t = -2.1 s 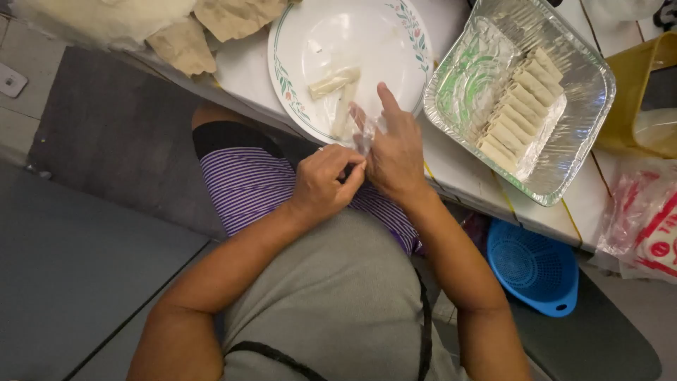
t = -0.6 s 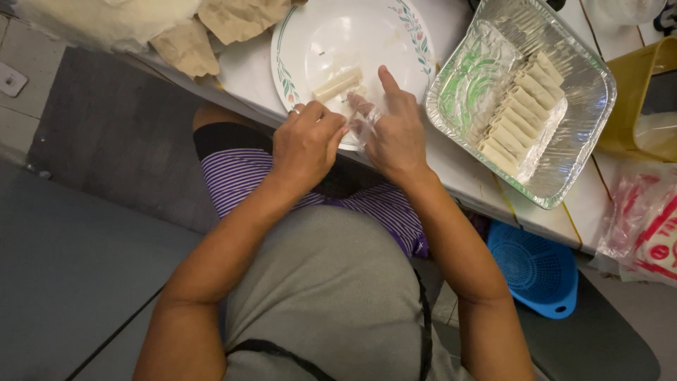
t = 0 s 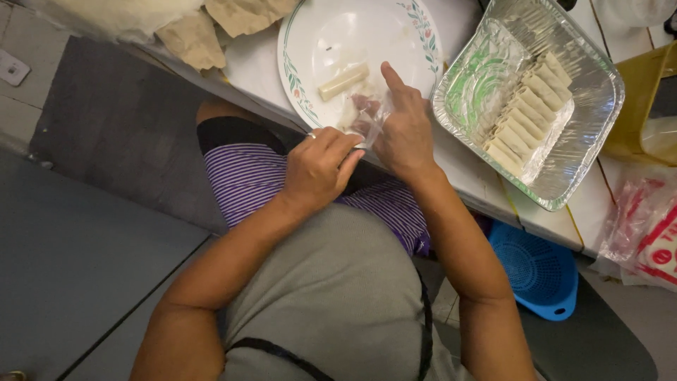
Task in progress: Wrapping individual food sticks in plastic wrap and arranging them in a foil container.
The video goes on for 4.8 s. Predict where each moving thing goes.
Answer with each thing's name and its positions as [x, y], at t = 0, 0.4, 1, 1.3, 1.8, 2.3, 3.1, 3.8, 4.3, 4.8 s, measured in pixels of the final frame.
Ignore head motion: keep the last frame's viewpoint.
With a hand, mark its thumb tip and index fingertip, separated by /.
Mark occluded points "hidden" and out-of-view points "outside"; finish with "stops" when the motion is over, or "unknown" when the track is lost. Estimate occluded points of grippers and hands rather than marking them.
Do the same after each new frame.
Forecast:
left hand: [361, 150]/[358, 139] [370, 151]/[367, 136] [368, 161]/[368, 164] [367, 165]/[367, 165] [370, 163]/[368, 165] [366, 165]/[367, 139] [354, 148]/[353, 151] [357, 155]/[361, 161] [357, 160]/[361, 170] [357, 158]/[358, 168]
right hand: [356, 119]/[374, 103] [360, 120]/[382, 125] [353, 126]/[390, 76] [351, 129]/[345, 99] [352, 120]/[359, 94] [350, 137]/[352, 112] [345, 131]/[389, 78] [350, 126]/[365, 92] [344, 129]/[349, 107] [344, 120]/[352, 96]

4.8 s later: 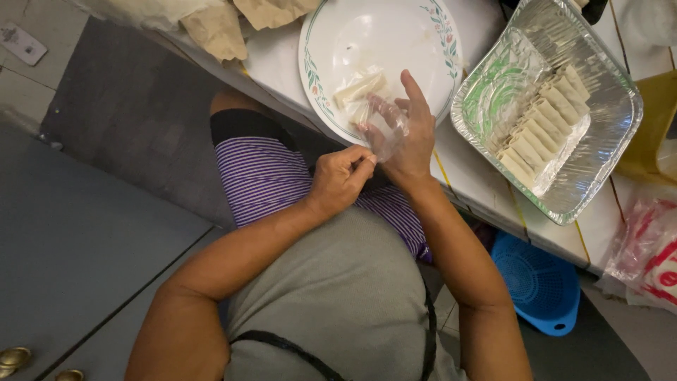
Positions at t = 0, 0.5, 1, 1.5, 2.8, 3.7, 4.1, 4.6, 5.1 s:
left hand: [373, 158]/[373, 168] [366, 151]/[370, 163] [363, 146]/[357, 153] [364, 150]/[366, 152] [367, 155]/[367, 158] [370, 157]/[371, 159] [366, 149]/[358, 151] [363, 143]/[362, 144] [361, 147]/[362, 150]
right hand: [362, 118]/[372, 95] [352, 128]/[371, 96] [352, 126]/[373, 95] [362, 126]/[376, 102] [366, 124]/[379, 105] [361, 122]/[380, 112] [361, 124]/[381, 113] [364, 125]/[373, 109] [363, 119]/[379, 109]

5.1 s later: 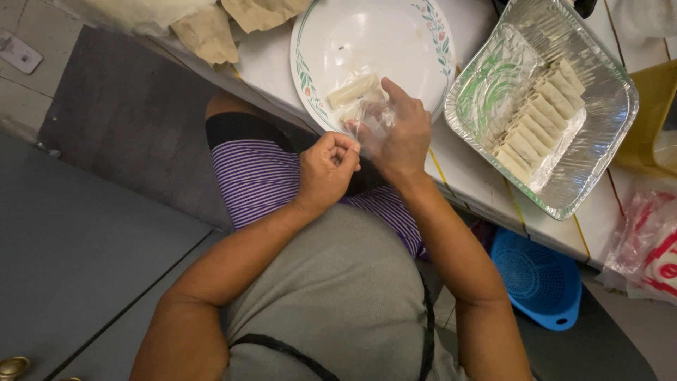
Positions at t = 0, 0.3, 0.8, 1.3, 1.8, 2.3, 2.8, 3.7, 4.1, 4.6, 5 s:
clear plastic bag: [367, 117] [368, 118] [366, 119] [365, 118] [366, 119] [373, 118] [394, 105] [404, 124] [400, 125] [387, 125] [389, 123]
pale spring roll: [353, 90] [353, 90] [353, 90] [353, 90] [353, 90] [353, 90] [364, 86] [366, 118] [355, 117] [342, 109] [345, 115]
pale spring roll: [360, 107] [358, 105] [357, 105] [358, 105] [358, 104] [358, 105] [373, 97] [381, 117] [370, 118] [358, 110] [362, 114]
left hand: [355, 148]/[356, 150] [356, 147]/[357, 149] [355, 146]/[355, 149] [354, 146]/[354, 149] [356, 147]/[356, 150] [356, 147]/[355, 148] [350, 100]/[340, 99] [372, 116]/[367, 103] [379, 120]/[367, 103] [371, 118]/[354, 95] [361, 108]/[357, 99]
right hand: [357, 120]/[373, 109] [352, 123]/[365, 109] [345, 119]/[381, 82] [346, 123]/[379, 83] [350, 115]/[378, 87] [372, 119]/[383, 107] [393, 101]/[396, 83] [387, 122]/[402, 103] [404, 123]/[406, 109] [424, 136]/[390, 116] [375, 138]/[375, 131]

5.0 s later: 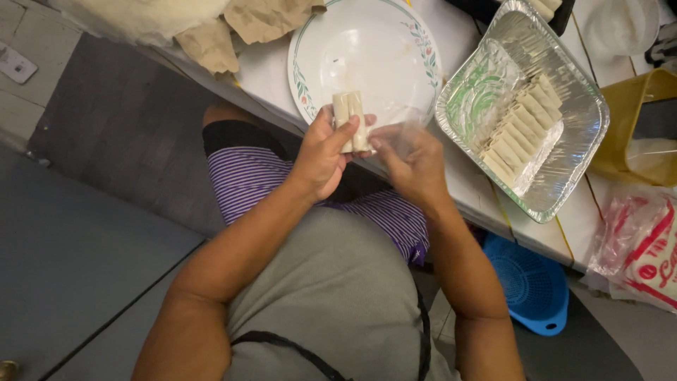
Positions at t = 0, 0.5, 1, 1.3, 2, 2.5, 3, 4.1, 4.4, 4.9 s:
clear plastic bag: [383, 129] [386, 132] [394, 138] [392, 138] [391, 139] [384, 141] [382, 141] [390, 139] [378, 122] [366, 116]
pale spring roll: [342, 122] [347, 126] [354, 133] [351, 133] [349, 134] [345, 129] [344, 129] [347, 118] [356, 85] [360, 79]
pale spring roll: [358, 121] [362, 127] [369, 134] [367, 134] [364, 135] [358, 131] [356, 130] [362, 123] [362, 96] [360, 92]
left hand: [357, 114]/[353, 107] [352, 115]/[357, 113] [355, 123]/[358, 120] [357, 124]/[356, 118] [371, 139]/[365, 132] [364, 128]/[360, 127] [371, 144]/[360, 131] [370, 134]/[361, 112] [360, 112]/[365, 77] [360, 81]/[355, 50]
right hand: [370, 143]/[370, 136] [368, 159]/[372, 143] [387, 155]/[387, 152] [376, 167]/[386, 159] [377, 162]/[381, 162] [376, 167]/[365, 161] [377, 168]/[366, 163] [395, 148]/[400, 156] [364, 163]/[377, 136] [345, 181]/[360, 138]

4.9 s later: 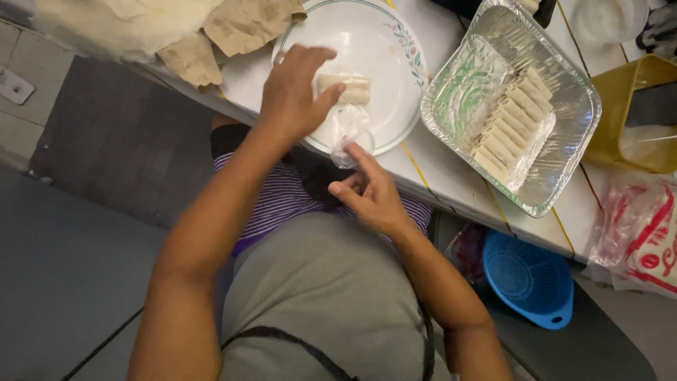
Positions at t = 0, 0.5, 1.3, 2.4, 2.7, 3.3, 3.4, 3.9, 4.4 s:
clear plastic bag: [349, 121] [343, 117] [336, 109] [343, 117] [342, 117] [335, 115] [335, 115] [341, 116] [351, 124]
left hand: [341, 86]/[334, 55] [336, 145]/[338, 139] [338, 148]/[340, 149] [343, 158]/[345, 153] [340, 158]/[341, 155] [342, 160]/[342, 157] [342, 159]/[341, 157] [341, 160]/[339, 157] [353, 133]/[347, 106]
right hand: [332, 186]/[346, 142] [341, 173]/[345, 164] [337, 109]/[345, 98] [365, 117]/[371, 112] [366, 122]/[359, 100] [336, 108]/[351, 95] [342, 101]/[352, 93] [364, 120]/[372, 103] [371, 125]/[370, 102]

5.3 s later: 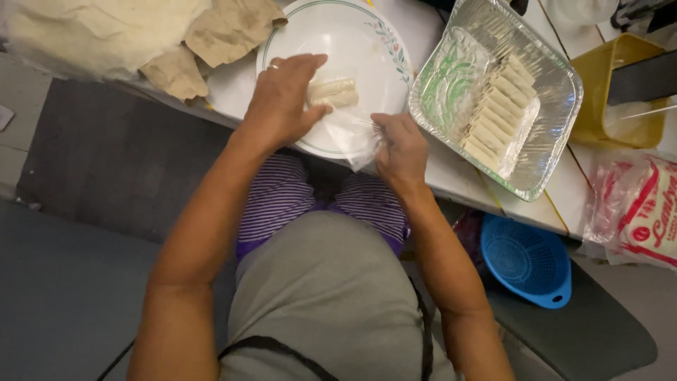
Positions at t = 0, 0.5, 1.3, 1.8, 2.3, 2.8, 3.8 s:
pale spring roll: [331, 88] [332, 96] [332, 106] stops
pale spring roll: [334, 101] [339, 105] [336, 118] stops
left hand: [327, 109]/[323, 58] [334, 115]/[321, 73] [306, 129]/[299, 115] [350, 168]/[348, 164] [336, 148]/[334, 143] [342, 162]/[342, 158] [329, 160]/[332, 146]
right hand: [388, 131]/[374, 118] [377, 135]/[384, 121] [372, 138]/[373, 139] [366, 150]/[366, 146] [354, 163]/[360, 163] [371, 151]/[375, 146] [365, 159]/[367, 158]

